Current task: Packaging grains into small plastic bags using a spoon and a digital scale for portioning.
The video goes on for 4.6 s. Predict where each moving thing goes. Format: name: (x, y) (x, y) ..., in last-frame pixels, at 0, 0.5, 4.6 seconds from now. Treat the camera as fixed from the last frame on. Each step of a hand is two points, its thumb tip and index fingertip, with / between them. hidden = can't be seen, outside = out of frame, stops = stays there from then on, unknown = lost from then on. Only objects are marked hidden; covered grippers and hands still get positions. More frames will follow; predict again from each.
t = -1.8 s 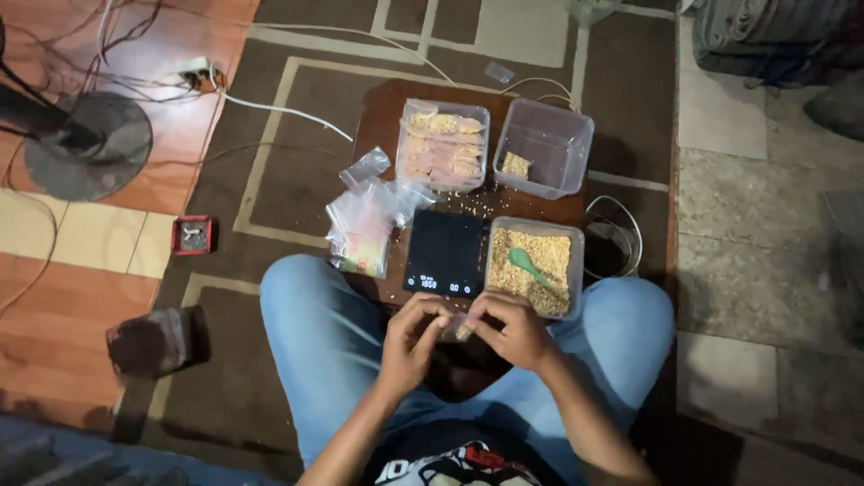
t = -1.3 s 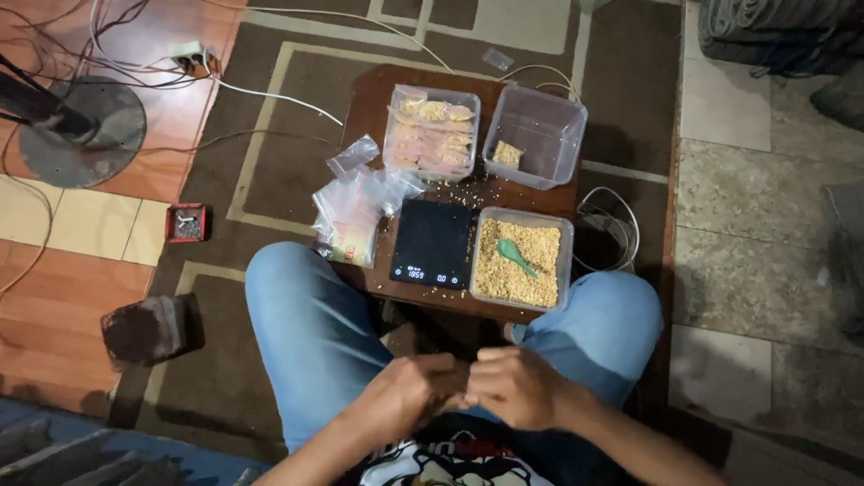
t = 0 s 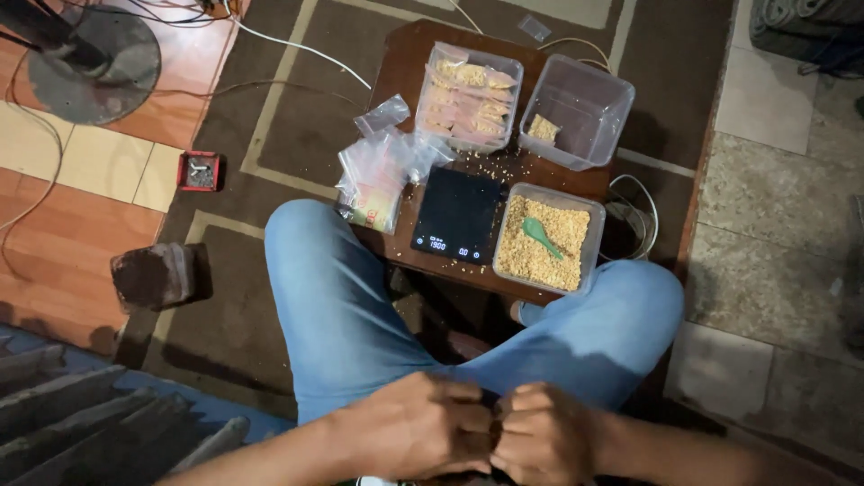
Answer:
small grain-filled plastic bag: (488, 417) (484, 409) (541, 123)
left hand: (484, 462)/(470, 450) (466, 476)/(440, 395) (247, 223)/(267, 181)
right hand: (497, 458)/(509, 455) (497, 450)/(512, 446) (546, 150)/(551, 142)

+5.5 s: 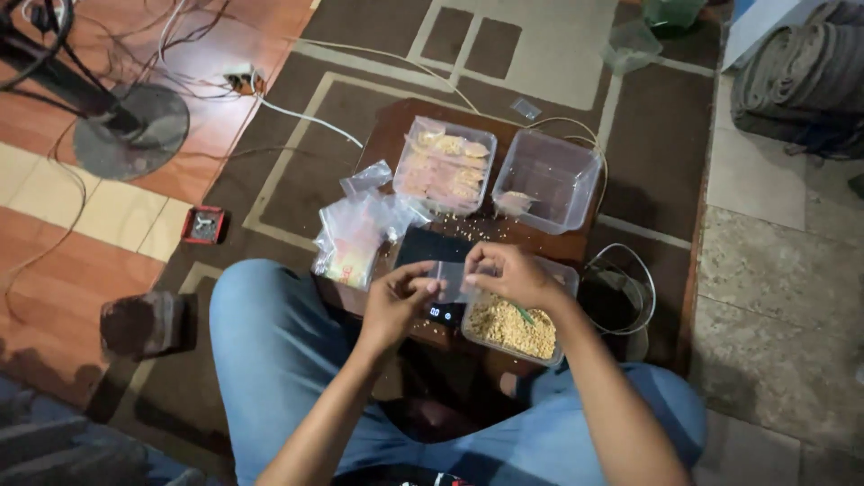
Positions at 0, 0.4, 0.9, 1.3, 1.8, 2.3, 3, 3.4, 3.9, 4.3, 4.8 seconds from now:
small clear plastic bag: (452, 281) (442, 274) (445, 285) (439, 284) (437, 314) (454, 303) (442, 311) (445, 317) (435, 302) (430, 299) (443, 307)
green plastic spoon: (524, 315) (524, 315) (524, 315) (524, 315) (524, 315) (524, 315) (524, 315) (524, 315) (524, 315) (521, 290) (507, 284)
left hand: (439, 287)/(433, 265) (445, 292)/(430, 279) (456, 300)/(441, 276) (445, 295)/(440, 287) (448, 294)/(455, 279) (457, 312)/(458, 298) (452, 326)/(446, 322) (462, 335)/(446, 330) (452, 322)/(430, 318) (439, 310)/(429, 311) (452, 325)/(445, 295)
right hand: (468, 281)/(468, 271) (460, 285)/(444, 275) (445, 290)/(450, 291) (449, 279)/(453, 277) (441, 289)/(450, 291) (441, 309)/(440, 301) (436, 327)/(428, 325) (444, 345)/(438, 329) (448, 329)/(443, 317) (510, 304)/(536, 293) (505, 283)/(503, 278)

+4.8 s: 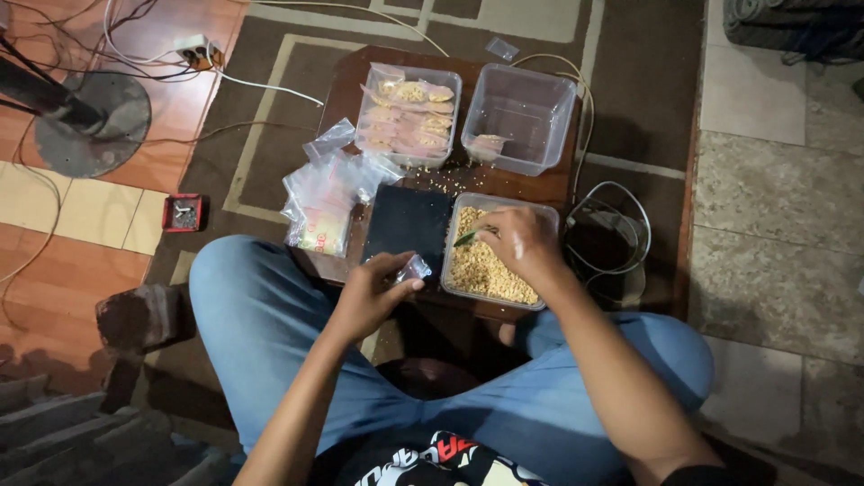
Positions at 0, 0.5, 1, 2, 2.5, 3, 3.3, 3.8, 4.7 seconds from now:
green plastic spoon: (470, 238) (460, 238) (480, 221) (485, 223) (442, 257) (468, 235) (482, 230) (483, 226) (475, 223)
left hand: (423, 288)/(415, 258) (433, 287)/(422, 256) (432, 284)/(421, 255) (432, 289)/(420, 255) (440, 285)/(431, 250) (437, 285)/(426, 249) stops
right hand: (479, 235)/(476, 232) (462, 240)/(464, 226) (486, 212)/(483, 210) (496, 206)/(491, 210) (452, 241)/(448, 242) (474, 224)/(469, 221) (490, 217)/(485, 217) (491, 211)/(487, 213) (485, 212)/(482, 210)

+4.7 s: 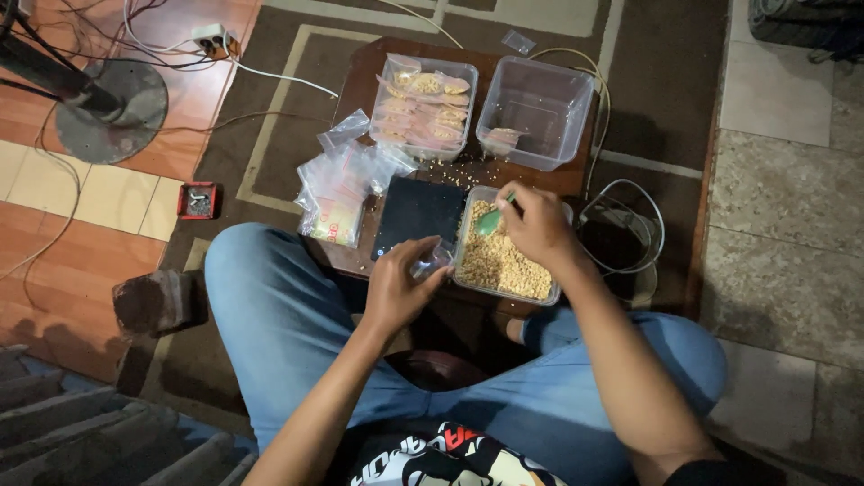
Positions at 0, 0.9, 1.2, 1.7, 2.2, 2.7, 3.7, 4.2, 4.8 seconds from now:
green plastic spoon: (491, 219) (462, 242) (484, 221) (495, 227) (494, 223) (475, 230) (497, 222) (467, 241) (493, 224)
right hand: (501, 208)/(498, 206) (475, 225)/(467, 225) (493, 210)/(489, 209) (506, 213)/(503, 214) (504, 208)/(497, 211) (488, 217)/(481, 219) (509, 207)/(504, 210) (480, 227)/(475, 227) (503, 215)/(497, 211)

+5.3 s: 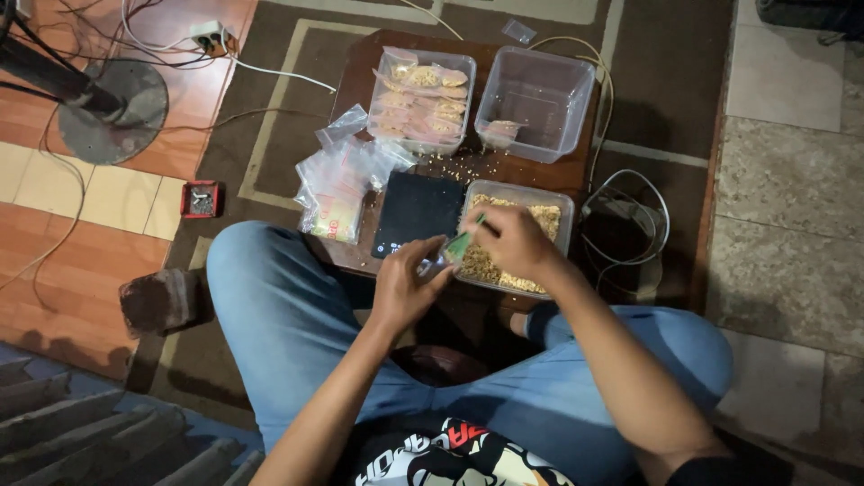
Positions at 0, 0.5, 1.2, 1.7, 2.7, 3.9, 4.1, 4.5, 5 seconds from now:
green plastic spoon: (462, 242) (487, 226) (495, 217) (457, 249) (493, 220) (492, 220) (494, 217) (484, 221) (484, 216)
right hand: (473, 226)/(464, 225) (495, 214)/(489, 212) (506, 204)/(500, 202) (465, 233)/(456, 233) (506, 209)/(500, 206) (501, 206)/(497, 204) (506, 202)/(500, 204) (497, 203)/(489, 204) (495, 201)/(491, 202)

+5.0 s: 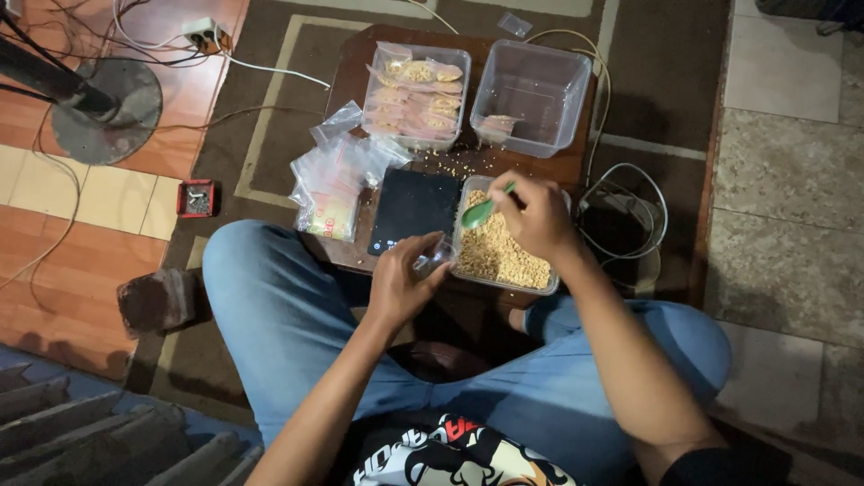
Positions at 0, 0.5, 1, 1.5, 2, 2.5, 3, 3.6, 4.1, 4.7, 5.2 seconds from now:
green plastic spoon: (481, 212) (492, 215) (493, 212) (458, 241) (487, 222) (496, 211) (451, 248) (491, 215) (493, 210) (465, 227) (489, 218)
right hand: (491, 197)/(487, 198) (502, 203)/(497, 199) (505, 196)/(500, 200) (468, 225)/(461, 228) (494, 209)/(490, 204) (505, 200)/(499, 196) (462, 231)/(454, 232) (498, 204)/(494, 201) (502, 198)/(497, 195) (478, 209)/(471, 210) (492, 206)/(490, 206)

